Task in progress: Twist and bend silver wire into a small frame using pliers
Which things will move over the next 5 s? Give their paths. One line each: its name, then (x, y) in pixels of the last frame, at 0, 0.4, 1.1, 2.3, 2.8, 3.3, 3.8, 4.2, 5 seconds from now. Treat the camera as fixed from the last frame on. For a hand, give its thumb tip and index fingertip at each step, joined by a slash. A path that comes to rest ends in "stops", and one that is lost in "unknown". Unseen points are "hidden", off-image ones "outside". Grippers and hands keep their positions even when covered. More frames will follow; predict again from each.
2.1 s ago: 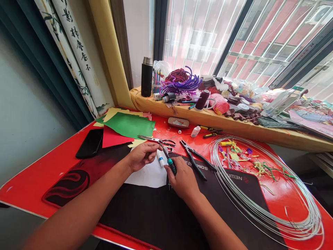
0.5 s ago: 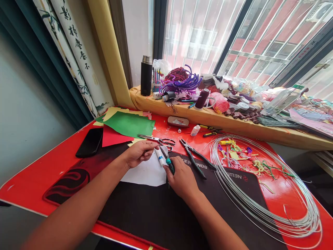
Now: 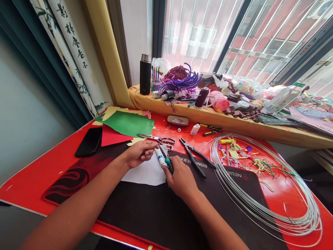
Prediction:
left hand: (158, 144)/(158, 149) (157, 139)/(159, 148) (157, 137)/(157, 148) (159, 145)/(158, 149) (159, 145)/(157, 150) (157, 144)/(157, 149) (156, 138)/(159, 148) (158, 142)/(157, 149) (158, 141)/(158, 148)

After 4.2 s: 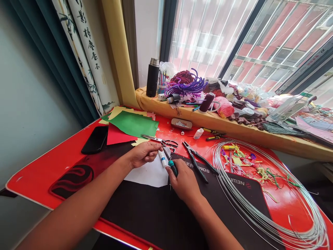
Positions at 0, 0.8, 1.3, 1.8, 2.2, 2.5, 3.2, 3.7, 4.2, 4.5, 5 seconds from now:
teal-handled needle-nose pliers: (171, 162) (171, 162) (172, 162) (171, 162) (170, 163) (171, 164) (170, 165) (170, 169) (171, 170) (173, 165) (172, 164)
left hand: (162, 144)/(161, 150) (162, 143)/(162, 150) (159, 136)/(160, 148) (163, 145)/(161, 152) (162, 147)/(159, 152) (162, 147)/(159, 151) (161, 148)/(157, 153) (160, 149)/(155, 153) (160, 151)/(153, 155) (167, 146)/(162, 153) (165, 148)/(166, 149)
right hand: (168, 166)/(169, 165) (168, 166)/(170, 166) (169, 165)/(171, 164) (169, 166)/(170, 164) (167, 167)/(169, 167) (167, 168)/(169, 169) (168, 170)/(168, 174) (166, 176)/(166, 179) (166, 183)/(167, 182) (170, 170)/(170, 173) (170, 168)/(170, 173)

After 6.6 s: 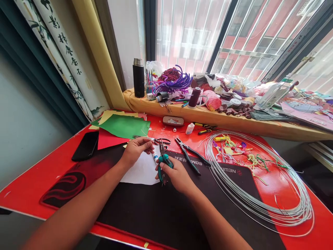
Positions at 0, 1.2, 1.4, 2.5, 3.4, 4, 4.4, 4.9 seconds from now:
right hand: (159, 163)/(157, 162) (160, 161)/(161, 165) (159, 162)/(161, 167) (160, 163)/(163, 166) (160, 163)/(164, 165) (160, 164)/(161, 172) (155, 165)/(157, 167) (152, 166)/(152, 164)

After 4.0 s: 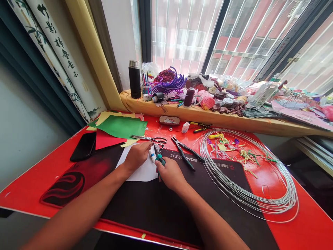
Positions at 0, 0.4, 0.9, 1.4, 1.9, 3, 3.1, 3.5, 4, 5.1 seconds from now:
teal-handled needle-nose pliers: (159, 158) (158, 159) (155, 158) (153, 159) (154, 161) (154, 154) (155, 154) (159, 152) (162, 152) (153, 164)
short piece of silver wire: (153, 142) (153, 142) (153, 141) (153, 142) (154, 143) (145, 139) (146, 139) (144, 139) (137, 135) (148, 141)
left hand: (149, 146)/(153, 145) (152, 144)/(154, 147) (152, 143)/(154, 144) (152, 144)/(155, 143) (154, 145)/(156, 147) (146, 137)/(148, 140) (147, 138)/(149, 141) (146, 137)/(147, 140) (137, 132)/(139, 134) (148, 141)/(148, 146)
right hand: (157, 162)/(157, 169) (151, 162)/(153, 164) (148, 162)/(148, 161) (146, 164)/(147, 161) (148, 166)/(148, 164) (152, 159)/(151, 159) (152, 158)/(152, 158) (156, 155)/(155, 156) (159, 156)/(163, 150) (160, 156)/(159, 153)

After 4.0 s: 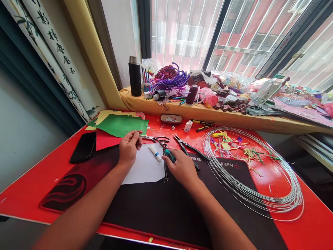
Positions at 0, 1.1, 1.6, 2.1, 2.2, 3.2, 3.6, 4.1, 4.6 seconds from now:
teal-handled needle-nose pliers: (168, 153) (160, 166) (163, 163) stops
short piece of silver wire: (140, 135) (152, 142) (161, 153) (163, 152) (163, 152) (161, 155) (158, 161) (164, 177) (164, 168)
left hand: (140, 132)/(142, 134) (152, 141)/(152, 146) (160, 156)/(158, 163) (162, 152)/(165, 152) (161, 153)/(164, 154) (163, 159)/(162, 156) (160, 154)/(159, 158) (167, 167)/(164, 174) (167, 159)/(165, 166)
right hand: (164, 156)/(166, 150) (165, 157)/(163, 154) (164, 155)/(161, 153) (165, 155)/(161, 157) (165, 155)/(161, 157) (165, 157)/(161, 158) (163, 156)/(161, 158) (165, 152)/(165, 162) (171, 148)/(169, 156)

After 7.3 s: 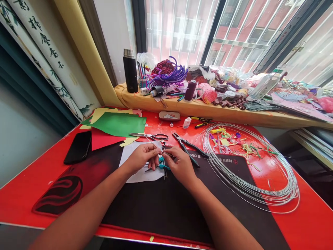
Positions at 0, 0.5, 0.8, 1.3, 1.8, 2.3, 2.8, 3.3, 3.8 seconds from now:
left hand: (163, 149)/(159, 156) (155, 146)/(162, 145) (157, 151)/(159, 154) (159, 154)/(159, 157) (158, 156)/(157, 159) (158, 154)/(158, 158) (158, 153)/(159, 158) (159, 153)/(160, 156) (157, 144)/(156, 153)

